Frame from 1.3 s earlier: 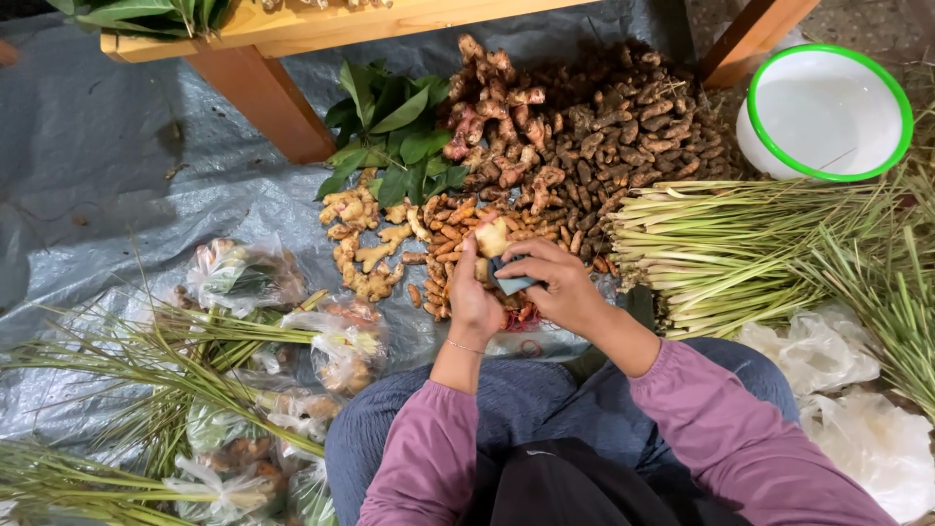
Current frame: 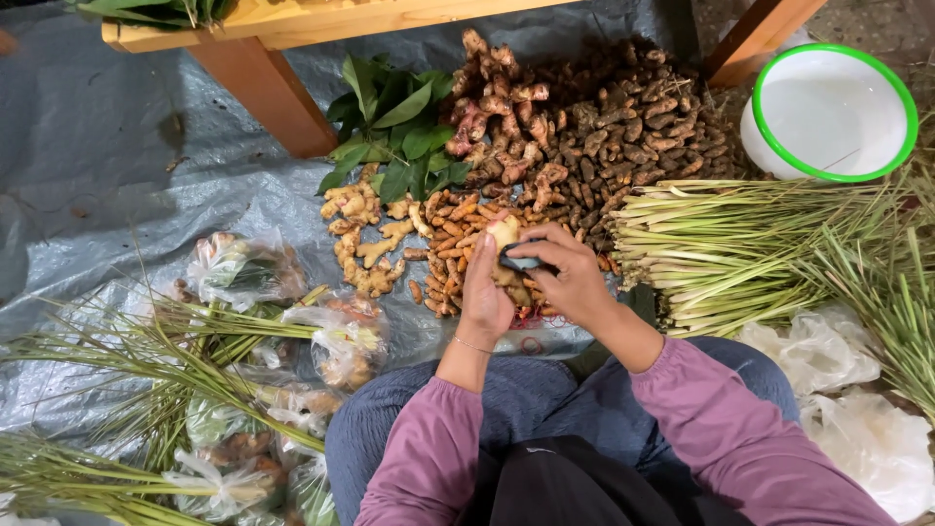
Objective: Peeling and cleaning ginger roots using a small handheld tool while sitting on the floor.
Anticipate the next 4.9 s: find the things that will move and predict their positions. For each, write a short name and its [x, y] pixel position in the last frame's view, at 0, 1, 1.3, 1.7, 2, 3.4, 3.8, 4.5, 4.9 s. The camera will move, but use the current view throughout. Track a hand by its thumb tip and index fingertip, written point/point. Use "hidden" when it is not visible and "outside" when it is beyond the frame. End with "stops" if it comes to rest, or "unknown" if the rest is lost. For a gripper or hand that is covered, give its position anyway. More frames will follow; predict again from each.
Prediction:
pale peeled ginger root: [503, 245] [476, 252] [472, 256] [493, 243] [493, 245] [476, 244] [459, 256] [473, 252] [516, 284]
small blue-handled peeler: [520, 260] [515, 286] [508, 297] [523, 267] [514, 283] [507, 279] [500, 321] [507, 299] [533, 261]
left hand: [485, 233]/[503, 212] [454, 234]/[471, 228] [470, 242]/[486, 223] [463, 243]/[492, 227] [474, 243]/[479, 238] [440, 233]/[485, 233] [435, 232]/[469, 253] [445, 237]/[490, 245] [503, 235]/[522, 250]
right hand: [528, 263]/[509, 256] [520, 285]/[501, 282] [517, 291]/[493, 290] [526, 264]/[507, 258] [520, 277]/[497, 272] [514, 281]/[494, 287] [498, 314]/[485, 317] [510, 294]/[494, 295] [531, 255]/[520, 249]

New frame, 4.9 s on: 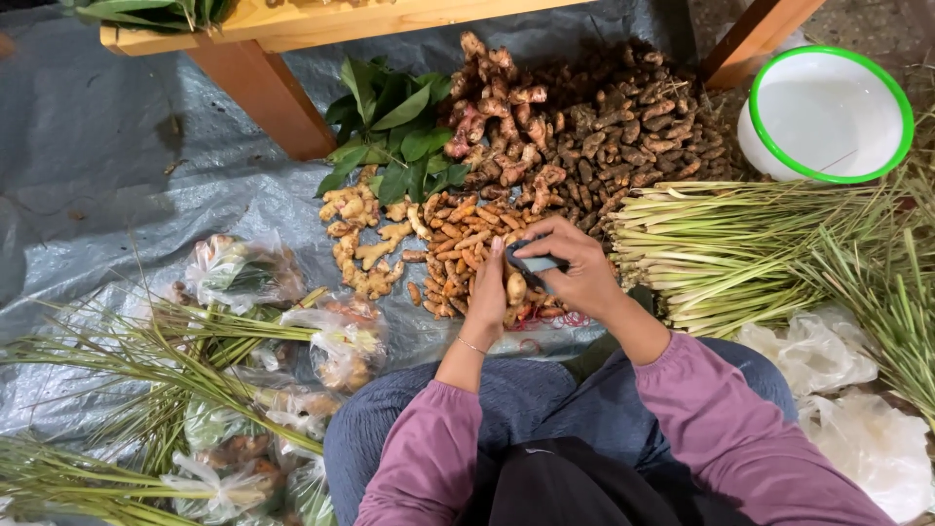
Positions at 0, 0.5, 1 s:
pale peeled ginger root: [514, 285] [511, 278] [487, 262]
small blue-handled peeler: [532, 262] [537, 251] [514, 272]
left hand: [501, 236]/[520, 251] [489, 239]/[525, 273] [465, 226]/[492, 234]
right hand: [530, 256]/[518, 249] [537, 247]/[523, 237] [517, 270]/[500, 263]

